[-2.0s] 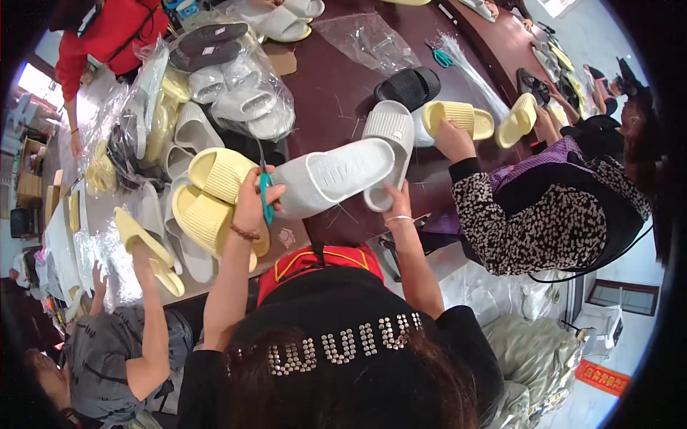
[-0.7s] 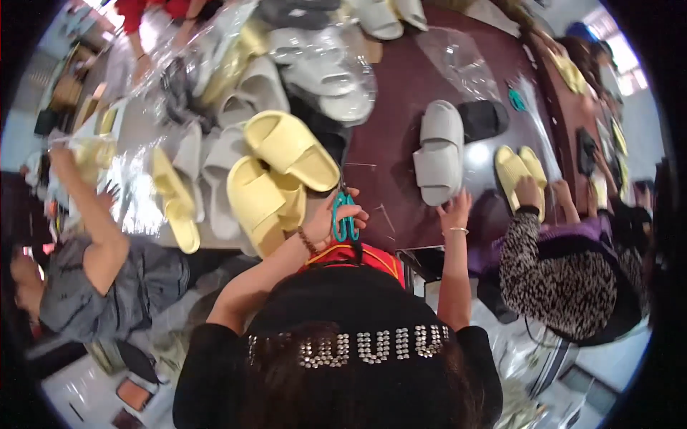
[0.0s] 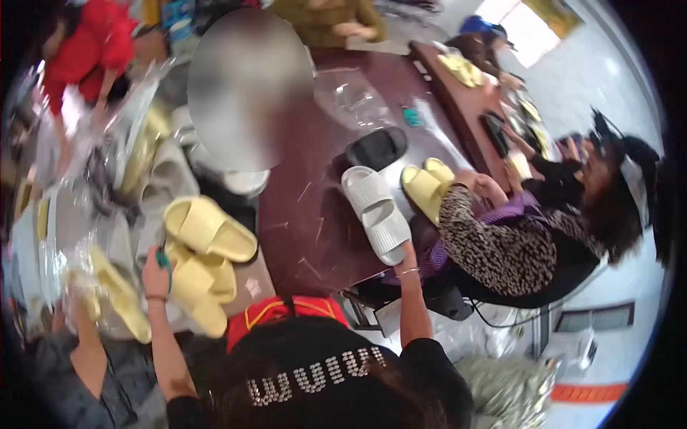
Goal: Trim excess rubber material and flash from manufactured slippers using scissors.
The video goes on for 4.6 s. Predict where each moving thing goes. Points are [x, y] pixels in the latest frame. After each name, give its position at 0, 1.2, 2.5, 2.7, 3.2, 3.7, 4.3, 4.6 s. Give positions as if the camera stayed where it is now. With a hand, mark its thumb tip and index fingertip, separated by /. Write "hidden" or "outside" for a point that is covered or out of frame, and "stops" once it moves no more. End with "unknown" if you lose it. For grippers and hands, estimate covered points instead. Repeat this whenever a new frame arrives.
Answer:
teal-handled scissors: [163, 261] [214, 210] [279, 233] [273, 231] [258, 238] [277, 268] [299, 260] [282, 251]
yellow slipper: [193, 292] [310, 252] [284, 236] [282, 238] [300, 229] [299, 224] [286, 239] [295, 254]
yellow slipper: [210, 228] [319, 225] [316, 207] [318, 220] [327, 208] [345, 206] [338, 224] [333, 229]
left hand: [174, 260]/[159, 244] [237, 211]/[218, 180] [279, 241]/[273, 225] [273, 240]/[268, 226] [269, 243]/[257, 226] [281, 260]/[284, 244] [303, 254]/[317, 248] [289, 241]/[299, 232]
right hand: [404, 238]/[401, 230] [301, 266]/[294, 249] [302, 235]/[319, 221] [307, 246]/[322, 235] [321, 220]/[324, 224] [329, 223]/[332, 213] [322, 245]/[330, 229] [324, 249]/[330, 233]

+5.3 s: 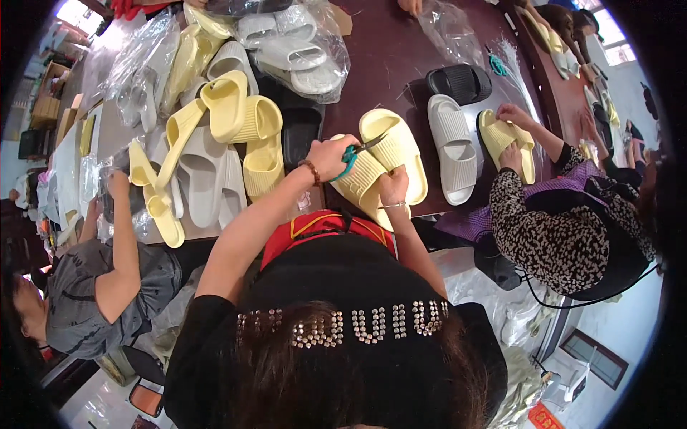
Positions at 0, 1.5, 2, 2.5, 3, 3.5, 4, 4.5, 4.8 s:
teal-handled scissors: [352, 154] [269, 166] [308, 166] [317, 168] [359, 163] [321, 186] [211, 200] [159, 200] [184, 183]
yellow slipper: [362, 182] [343, 151] [354, 154] [367, 148] [386, 160] [453, 149] [465, 43] stops
yellow slipper: [393, 148] [394, 129] [396, 113] [412, 99] [441, 126] [475, 114] [432, 24] stops
yellow slipper: [227, 104] [227, 104] [227, 104] [227, 104] [227, 104] [227, 104] [227, 104] [248, 66] [381, 31]
yellow slipper: [180, 139] [180, 139] [180, 139] [180, 139] [180, 139] [180, 139] [180, 139] [180, 139] [292, 55]
left hand: [351, 162]/[355, 141] [288, 166]/[271, 144] [323, 165]/[305, 154] [334, 166]/[319, 151] [379, 164]/[362, 143] [340, 183]/[334, 163] [215, 194]/[199, 182] [160, 184]/[153, 190] [183, 165]/[175, 167]
right hand: [381, 167]/[386, 157] [386, 164]/[395, 155] [365, 161]/[376, 145] [374, 159]/[392, 133] [427, 176]/[410, 148] [487, 146]/[472, 129] [389, 112]/[397, 97] [288, 106]/[283, 80] [405, 93]/[404, 70]

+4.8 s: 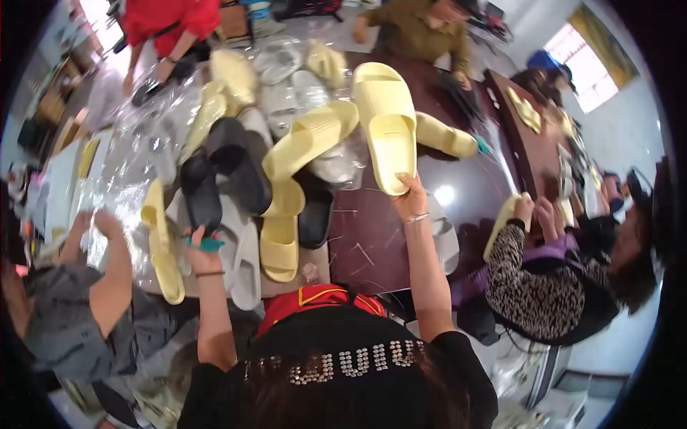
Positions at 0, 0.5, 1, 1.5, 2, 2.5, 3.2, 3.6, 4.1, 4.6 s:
teal-handled scissors: [202, 245] [215, 259] [336, 237] [331, 218] [351, 227] [341, 226] [325, 256] [361, 248] [381, 238] [345, 230]
yellow slipper: [386, 125] [442, 151] [440, 173] [488, 182] [434, 187] [395, 227] [397, 220] [415, 217] [415, 227] [391, 229]
yellow slipper: [309, 139] [362, 145] [386, 152] [423, 180] [378, 222] [356, 224] [352, 217] [374, 217] [361, 216] [358, 238]
left hand: [203, 227]/[193, 228] [234, 254]/[218, 243] [349, 251]/[349, 231] [349, 209]/[343, 195] [371, 236]/[357, 205] [347, 232]/[335, 209] [335, 260]/[328, 241] [370, 255]/[369, 235] [391, 232]/[394, 227] [357, 224]/[356, 210]
right hand: [403, 178]/[402, 158] [438, 196]/[439, 181] [441, 208]/[434, 198] [467, 215]/[457, 199] [427, 225]/[419, 212] [396, 257]/[398, 249] [370, 217]/[388, 215] [393, 230]/[403, 221] [391, 246]/[403, 233] [390, 241]/[391, 230]

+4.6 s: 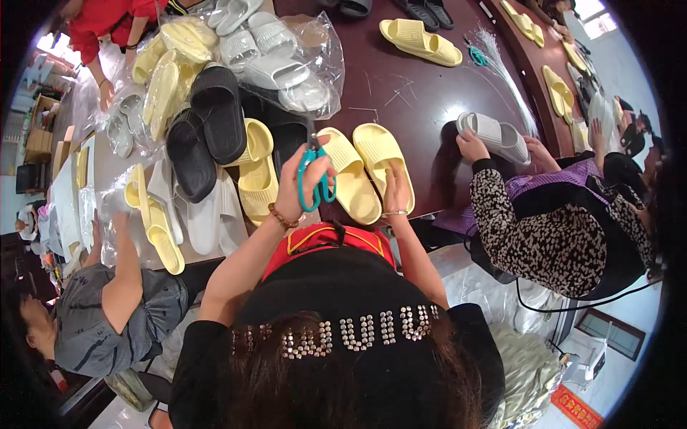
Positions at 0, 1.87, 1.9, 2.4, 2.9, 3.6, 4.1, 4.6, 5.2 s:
teal-handled scissors: [315, 169] [256, 215] [257, 211] [322, 150] [283, 146] [322, 159] [316, 156] [301, 150] [330, 194]
yellow slipper: [384, 163] [374, 161] [377, 161] [382, 171] [448, 144] [446, 110] [481, 133] [446, 140] [430, 146]
yellow slipper: [349, 175] [343, 170] [343, 170] [339, 182] [351, 155] [379, 144] [389, 147] [364, 147] [381, 178]
left hand: [327, 162]/[328, 144] [259, 222]/[256, 203] [266, 218]/[263, 198] [332, 159]/[331, 133] [306, 151]/[295, 127] [344, 160]/[330, 144] [337, 161]/[325, 138] [319, 155]/[308, 132] [344, 192]/[342, 175]
right hand: [386, 176]/[387, 164] [364, 175]/[367, 159] [376, 172]/[380, 157] [376, 188]/[393, 172] [412, 175]/[421, 160] [395, 159]/[413, 137] [457, 164]/[445, 141] [444, 150]/[440, 140] [400, 174]/[392, 168]

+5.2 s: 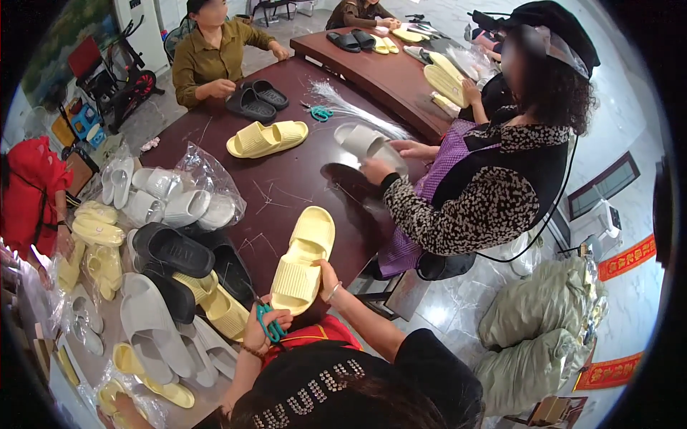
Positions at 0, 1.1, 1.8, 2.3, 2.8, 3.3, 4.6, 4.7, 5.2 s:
teal-handled scissors: [265, 317] [213, 370] [131, 344] [130, 349] [157, 352] [252, 298] [240, 298] [249, 297] [256, 316]
yellow slipper: [311, 236] [325, 197] stops
yellow slipper: [296, 279] [304, 218] stops
light gray slipper: [156, 320] [156, 320] [155, 320] [152, 328] [181, 297] [323, 280] [298, 263] stops
light gray slipper: [142, 341] [142, 341] [142, 341] [135, 334] [157, 332] [271, 289] [253, 281] [260, 282] [263, 287]
left hand: [273, 311]/[266, 296] [218, 360]/[199, 358] [135, 350]/[120, 340] [137, 345]/[125, 340] [150, 340]/[142, 328] [263, 297]/[247, 285] [250, 295]/[230, 289] [257, 297]/[238, 289] [264, 310]/[251, 308]
right hand: [314, 260]/[306, 258] [258, 269]/[253, 252] [190, 347]/[170, 323] [175, 351]/[166, 337] [189, 295]/[180, 279] [333, 272]/[333, 264] [291, 279]/[299, 272] [278, 277]/[293, 271] [280, 281]/[287, 275]

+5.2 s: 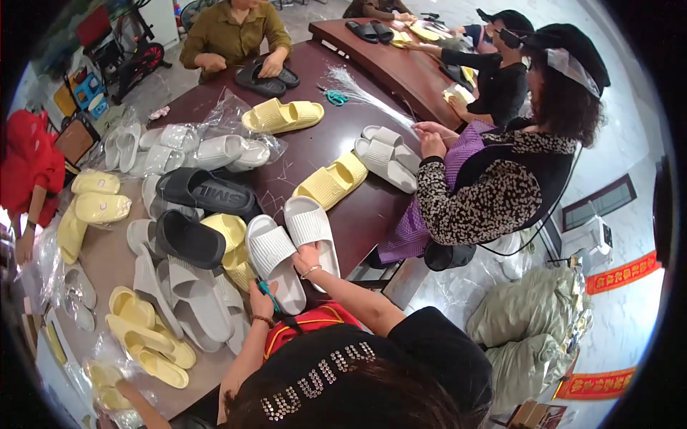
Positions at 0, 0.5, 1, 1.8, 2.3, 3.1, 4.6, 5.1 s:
teal-handled scissors: [264, 290] [278, 287] [290, 260] [260, 215] [133, 267] [210, 278] [253, 305] [274, 300]
light gray slipper: [311, 238] [341, 199] [342, 207] [321, 215] [333, 205] [292, 232] [306, 209] [310, 199]
light gray slipper: [275, 261] [294, 221] [291, 226] [294, 255] [300, 242] [275, 278] [275, 256] [287, 238]
left hand: [273, 284]/[259, 281] [289, 281]/[274, 260] [297, 256]/[307, 239] [274, 219]/[259, 201] [141, 253]/[122, 247] [224, 280]/[206, 266] [263, 293]/[253, 284] [282, 289]/[271, 279]
right hand: [292, 256]/[298, 250] [312, 227]/[319, 205] [315, 242]/[319, 224] [316, 254]/[306, 236] [319, 238]/[319, 220] [296, 267]/[288, 242] [298, 261]/[298, 236] [312, 244]/[314, 228]

